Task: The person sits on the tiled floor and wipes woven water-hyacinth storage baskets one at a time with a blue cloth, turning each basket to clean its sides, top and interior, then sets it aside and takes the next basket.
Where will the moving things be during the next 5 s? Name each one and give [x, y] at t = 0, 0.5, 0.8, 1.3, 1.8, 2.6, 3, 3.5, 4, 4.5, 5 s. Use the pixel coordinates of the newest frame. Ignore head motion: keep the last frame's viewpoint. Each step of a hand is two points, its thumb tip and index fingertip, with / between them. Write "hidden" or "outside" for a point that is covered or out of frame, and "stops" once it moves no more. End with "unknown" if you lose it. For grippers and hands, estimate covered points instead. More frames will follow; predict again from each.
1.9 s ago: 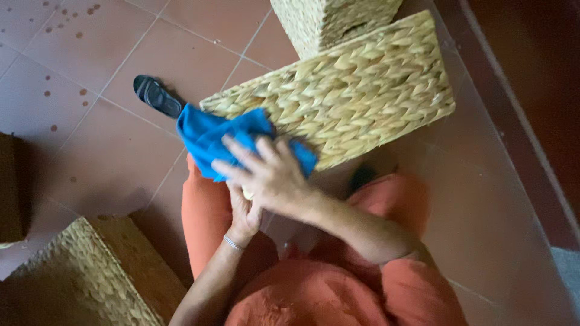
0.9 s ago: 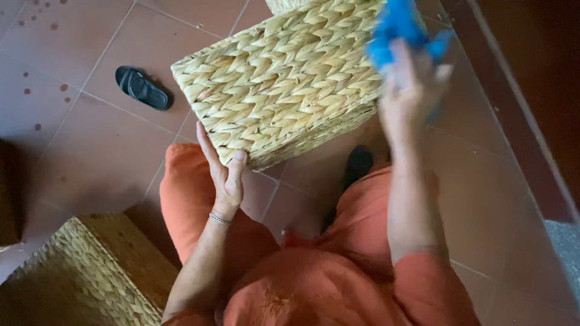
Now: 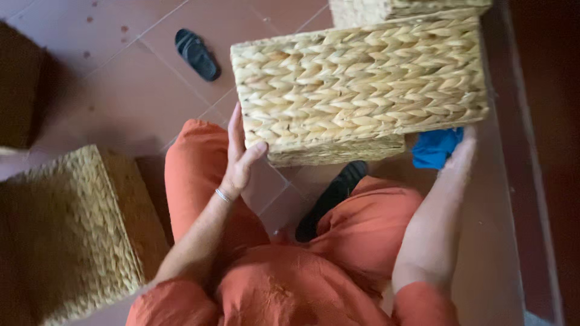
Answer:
blue cloth: [436, 148] [439, 146] [359, 81] [228, 140] [240, 127] [219, 132] [228, 80] [198, 174] [187, 130] [199, 153] [262, 63]
woven basket with handle cutout: [358, 83] [336, 81] [262, 99] [227, 123] [226, 117] [231, 114] [224, 118] [227, 110] [229, 107] [230, 107] [229, 112]
left hand: [264, 144]/[240, 100] [192, 117]/[186, 96] [144, 133]/[143, 123] [174, 156]/[189, 144] [153, 117]/[164, 128] [151, 118]/[161, 138] [153, 115]/[158, 137] [139, 113]/[156, 131] [158, 110]/[164, 127] [144, 114]/[155, 133] [147, 115]/[154, 135]
right hand: [472, 113]/[457, 104] [467, 111]/[477, 91] [351, 123]/[365, 97] [233, 169]/[224, 154] [238, 156]/[231, 138] [207, 164]/[196, 140] [222, 98]/[209, 79] [194, 202]/[170, 188] [192, 143]/[173, 138] [200, 181]/[182, 161] [253, 83]/[248, 53]

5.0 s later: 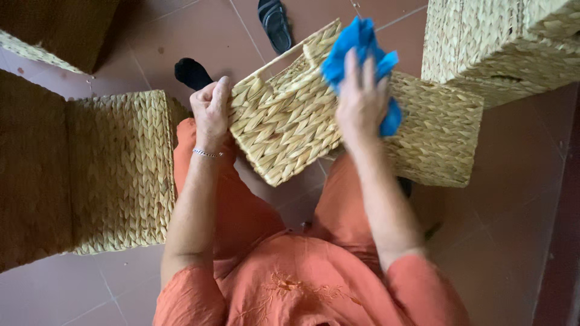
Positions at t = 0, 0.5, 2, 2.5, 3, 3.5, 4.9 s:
blue cloth: [361, 63] [320, 89] [290, 89] [288, 134] [386, 80] [311, 119] [356, 153]
woven basket with handle cutout: [304, 101] [304, 100] [305, 104] [306, 105] [300, 107] [303, 110] [277, 123]
left hand: [225, 82]/[225, 104] [227, 81]/[229, 102] [225, 85]/[224, 108] [220, 84]/[224, 103] [222, 85]/[224, 105] [216, 90]/[214, 113] [347, 95]/[322, 95]
right hand: [342, 80]/[352, 49] [312, 106]/[307, 88] [276, 100]/[265, 88] [282, 162]/[273, 142] [372, 84]/[378, 64] [303, 141]/[294, 126] [362, 145]/[361, 131]

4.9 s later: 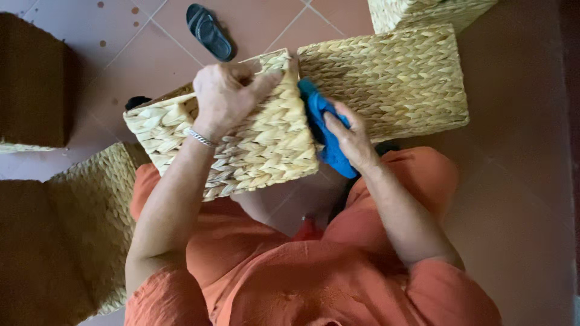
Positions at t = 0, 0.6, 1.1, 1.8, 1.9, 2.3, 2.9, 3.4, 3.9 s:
blue cloth: [324, 127] [266, 107] [336, 75] [335, 67] [308, 83] [246, 145] [233, 180] [332, 61] [266, 127]
woven basket with handle cutout: [227, 127] [275, 119] [263, 129] [276, 127] [279, 128] [285, 127] [286, 124] [279, 132] [284, 128]
left hand: [278, 72]/[257, 82] [178, 102]/[185, 120] [171, 133]/[179, 127] [189, 151]/[196, 151] [191, 157]/[197, 155] [201, 168]/[206, 164] [189, 168]/[206, 161] [190, 164]/[207, 159] [192, 167]/[205, 163]
right hand: [326, 116]/[322, 102] [270, 143]/[263, 123] [321, 82]/[322, 67] [320, 80]/[319, 63] [296, 98]/[291, 83] [246, 159]/[237, 150] [235, 202]/[220, 190] [312, 86]/[314, 60] [274, 143]/[256, 135]

